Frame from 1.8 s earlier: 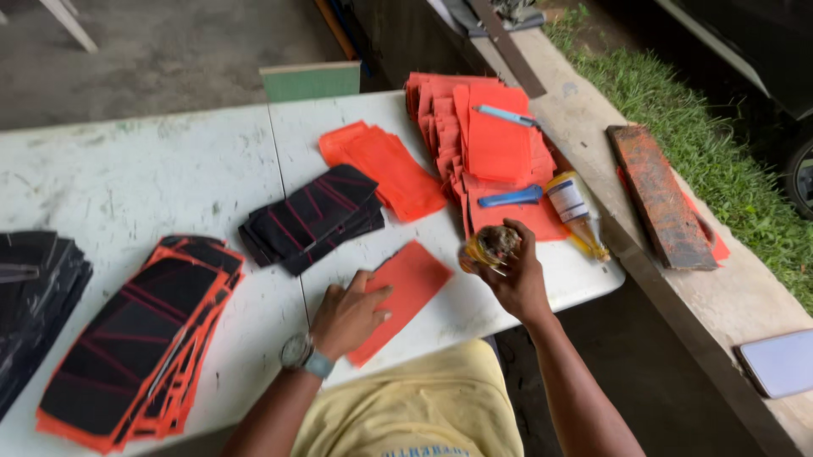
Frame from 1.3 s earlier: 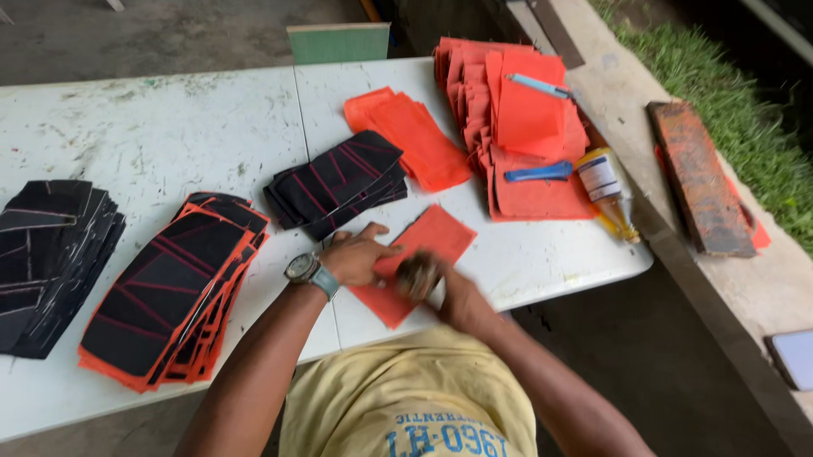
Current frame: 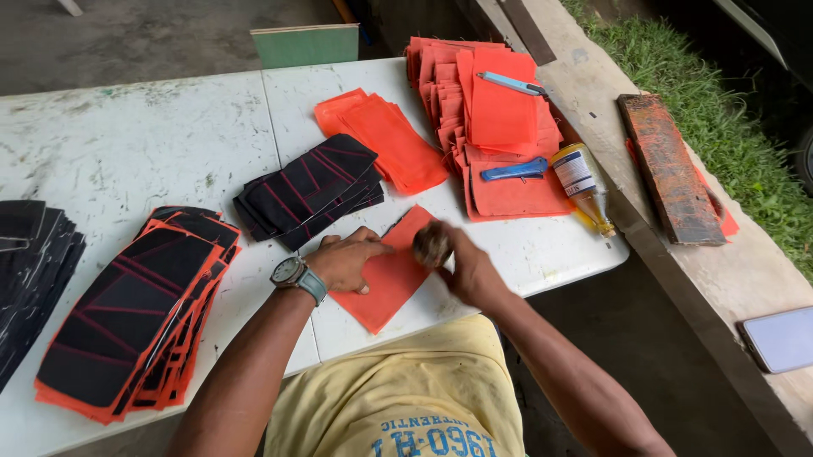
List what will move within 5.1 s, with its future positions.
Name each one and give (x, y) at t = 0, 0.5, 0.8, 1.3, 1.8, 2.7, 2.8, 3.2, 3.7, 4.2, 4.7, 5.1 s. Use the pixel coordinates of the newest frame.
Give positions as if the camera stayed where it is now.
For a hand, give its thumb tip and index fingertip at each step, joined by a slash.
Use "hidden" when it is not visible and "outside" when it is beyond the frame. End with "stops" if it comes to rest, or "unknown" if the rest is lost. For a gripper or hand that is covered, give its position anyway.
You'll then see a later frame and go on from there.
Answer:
small glue-crusted jar with yellow label: (432, 245) (383, 297) (368, 301) (449, 227) (470, 213) (422, 220) (426, 222) (432, 223) (465, 291) (446, 307) (411, 206) (419, 191)
black stitched panel with orange fabric backing: (393, 269) (398, 262) (392, 260) (388, 265) (383, 278) (374, 260) (375, 260) (373, 263) (383, 279) (400, 255) (399, 248) (398, 249)
left hand: (360, 294)/(391, 250) (363, 292)/(388, 249) (366, 287)/(388, 251) (359, 295)/(388, 251) (351, 274)/(382, 257) (397, 273)/(388, 242) (398, 273)/(388, 242) (402, 275)/(399, 245) (402, 296)/(413, 278) (396, 286)/(377, 226) (392, 287)/(375, 220) (390, 290)/(384, 224)
right hand: (438, 252)/(447, 208) (402, 296)/(399, 255) (383, 318)/(370, 276) (439, 256)/(445, 215) (463, 231)/(481, 179) (427, 237)/(432, 193) (428, 246)/(430, 199) (430, 246)/(444, 194) (464, 313)/(476, 253) (441, 325)/(458, 264) (405, 229)/(422, 178) (408, 213)/(432, 164)

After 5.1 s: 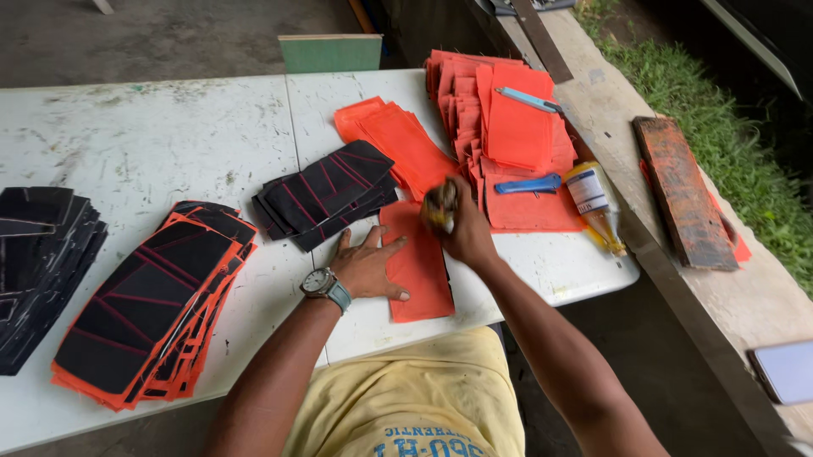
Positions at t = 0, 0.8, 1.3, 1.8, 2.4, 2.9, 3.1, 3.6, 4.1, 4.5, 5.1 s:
small glue-crusted jar with yellow label: (440, 208) (429, 182) (496, 306) (461, 210) (471, 216) (459, 229) (463, 238) (484, 278) (482, 283) (523, 253) (540, 258)
black stitched panel with orange fabric backing: (415, 263) (420, 262) (410, 297) (415, 281) (412, 290) (407, 288) (407, 286) (406, 288) (407, 285) (389, 247) (360, 269)
left hand: (405, 301)/(403, 238) (407, 302)/(400, 233) (388, 313)/(411, 285) (411, 308)/(420, 281) (419, 311)/(423, 282) (415, 309)/(421, 280) (415, 309)/(422, 280) (416, 312)/(424, 281) (419, 318)/(422, 280) (369, 297)/(378, 266) (338, 289)/(332, 262)
right hand: (428, 229)/(454, 184) (419, 206)/(440, 164) (485, 335)/(510, 277) (454, 232)/(470, 189) (459, 233)/(478, 192) (453, 254)/(463, 214) (460, 263)/(468, 221) (474, 293)/(490, 243) (478, 301)/(495, 250) (511, 274)/(569, 215) (502, 399)/(504, 334)

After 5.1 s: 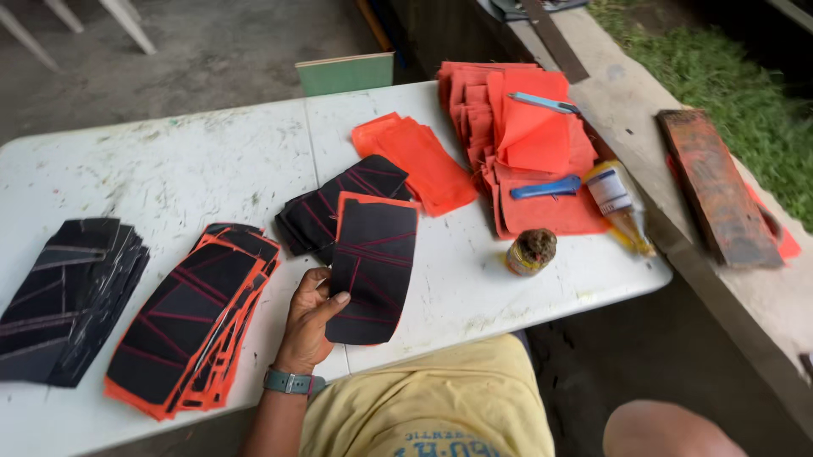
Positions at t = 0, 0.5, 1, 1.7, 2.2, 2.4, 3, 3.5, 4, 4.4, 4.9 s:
black stitched panel with orange fabric backing: (372, 269) (379, 248) (98, 216) (187, 291) stops
black fabric panel with stitched lines: (343, 190) (343, 190) (343, 190) (357, 196) (349, 135) (349, 128) (409, 217) (402, 224) (428, 292) (418, 297) (418, 297)
thin orange fabric sheet: (426, 165) (426, 165) (426, 165) (426, 165) (426, 165) (426, 165) (426, 165) (426, 165) (426, 165) (426, 165) (484, 113)
left hand: (351, 290)/(344, 263) (338, 276)/(337, 259) (85, 260)/(113, 273) (349, 233)/(340, 199) (319, 165)/(321, 162) (336, 183)/(342, 169) (360, 259)/(361, 239) (338, 263)/(353, 247) (351, 232)/(349, 201) (430, 199)/(432, 180) (439, 180)/(435, 182)
right hand: (507, 405)/(504, 338) (482, 434)/(457, 388) (452, 421)/(423, 405) (401, 297)/(394, 248) (376, 274)/(386, 213) (383, 233)/(404, 181) (431, 230)/(428, 204) (425, 236)/(422, 212) (416, 336)/(406, 281) (417, 254)/(436, 215) (423, 232)/(448, 197)

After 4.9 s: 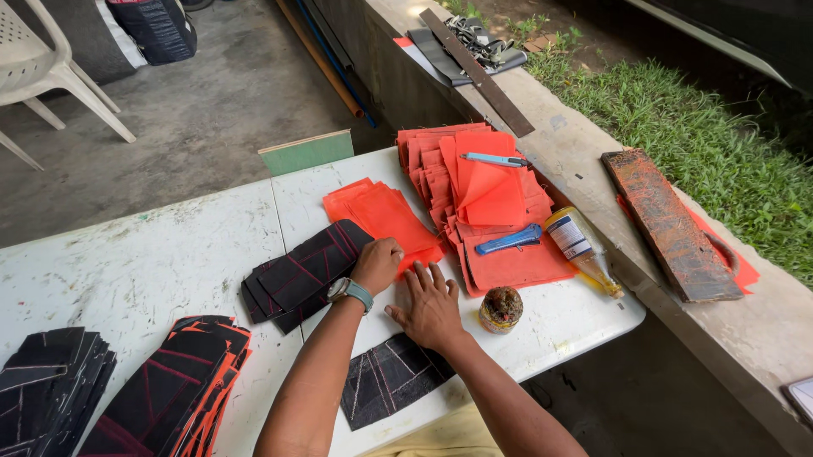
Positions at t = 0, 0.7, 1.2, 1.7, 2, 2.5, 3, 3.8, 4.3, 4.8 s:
thin orange fabric sheet: (394, 226) (401, 229) (403, 219) (420, 233) (393, 208) (285, 200) (224, 309) (182, 456) outside (322, 379)
left hand: (401, 254)/(398, 256) (400, 257)/(395, 261) (430, 244)/(426, 240) (403, 226)/(403, 230) (336, 163)/(335, 168) (217, 161)/(226, 161) (172, 248)/(200, 224) (196, 346)/(213, 326) (207, 362)/(229, 343) (246, 381)/(287, 361)
right hand: (387, 310)/(410, 271) (393, 306)/(414, 260) (397, 307)/(412, 272) (392, 307)/(417, 268) (392, 307)/(417, 261) (392, 313)/(415, 267) (414, 308)/(419, 268) (383, 334)/(363, 318) (343, 352)/(308, 373) (412, 331)/(405, 320)

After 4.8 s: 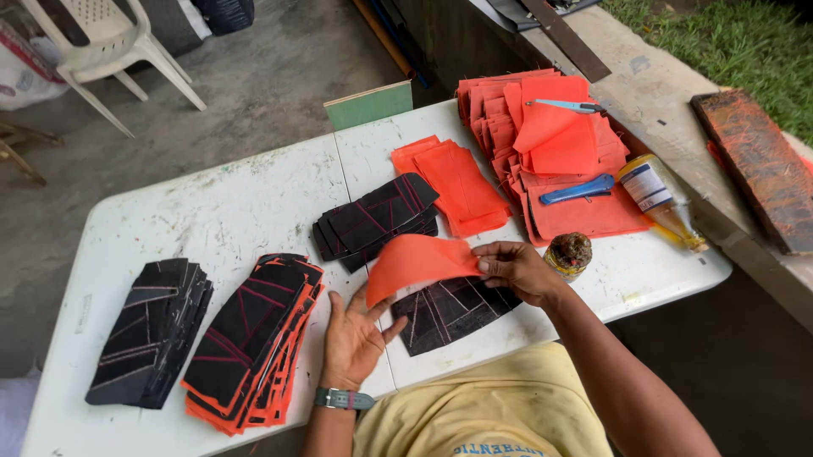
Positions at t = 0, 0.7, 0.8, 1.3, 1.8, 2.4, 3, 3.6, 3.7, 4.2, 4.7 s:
thin orange fabric sheet: (422, 261) (421, 287) (425, 284) (428, 273) (419, 258) (431, 295) (429, 296) (426, 302) (431, 301) stops
left hand: (334, 291)/(368, 277) (387, 327)/(369, 287) (384, 324)/(368, 288) (380, 309)/(369, 281) (373, 307)/(348, 270) (389, 340)/(354, 305) (390, 345)/(358, 309) (390, 351)/(357, 314) (391, 348)/(360, 312) (389, 347)/(362, 314) (396, 349)/(355, 306)
right hand: (482, 262)/(474, 253) (487, 260)/(488, 243) (487, 259)/(490, 240) (486, 262)/(487, 243) (494, 253)/(505, 232) (489, 291)/(507, 268) (488, 293)/(503, 268) (485, 295)/(498, 267) (489, 295)/(501, 267) (488, 294)/(499, 267) (492, 296)/(509, 255)

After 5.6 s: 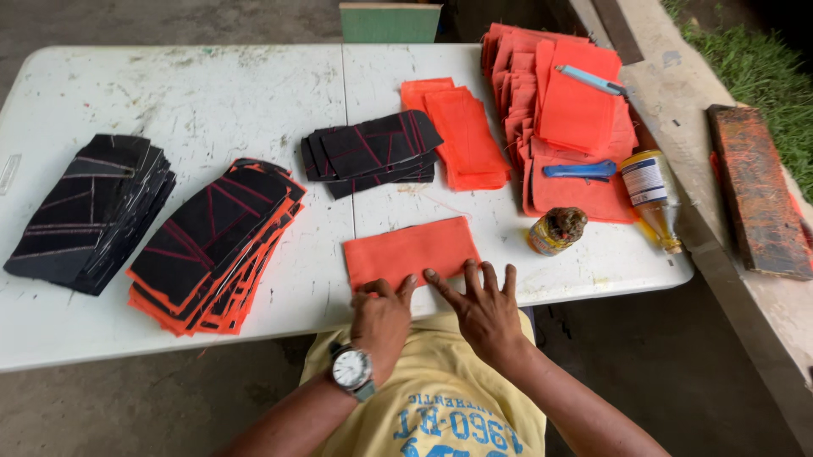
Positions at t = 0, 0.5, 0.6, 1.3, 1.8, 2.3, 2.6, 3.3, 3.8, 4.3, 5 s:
thin orange fabric sheet: (410, 253) (406, 260) (409, 266) (411, 281) (418, 272) (415, 268) (413, 262) (415, 260) (415, 259) (406, 259) (402, 262)
left hand: (388, 307)/(406, 273) (332, 334)/(353, 293) (334, 335)/(352, 297) (430, 248)/(415, 242) (388, 252)/(384, 238) (384, 244)/(377, 233) (382, 233)/(376, 225) (355, 247)/(347, 228) (354, 245)/(337, 236) (375, 231)/(368, 224) (435, 271)/(441, 266)
right hand: (471, 303)/(434, 268) (501, 311)/(473, 266) (503, 319)/(475, 271) (437, 267)/(438, 245) (435, 246)/(438, 231) (433, 244)/(441, 229) (431, 236)/(436, 214) (399, 279)/(386, 253) (387, 286)/(363, 251) (453, 237)/(468, 200) (455, 235)/(452, 228)

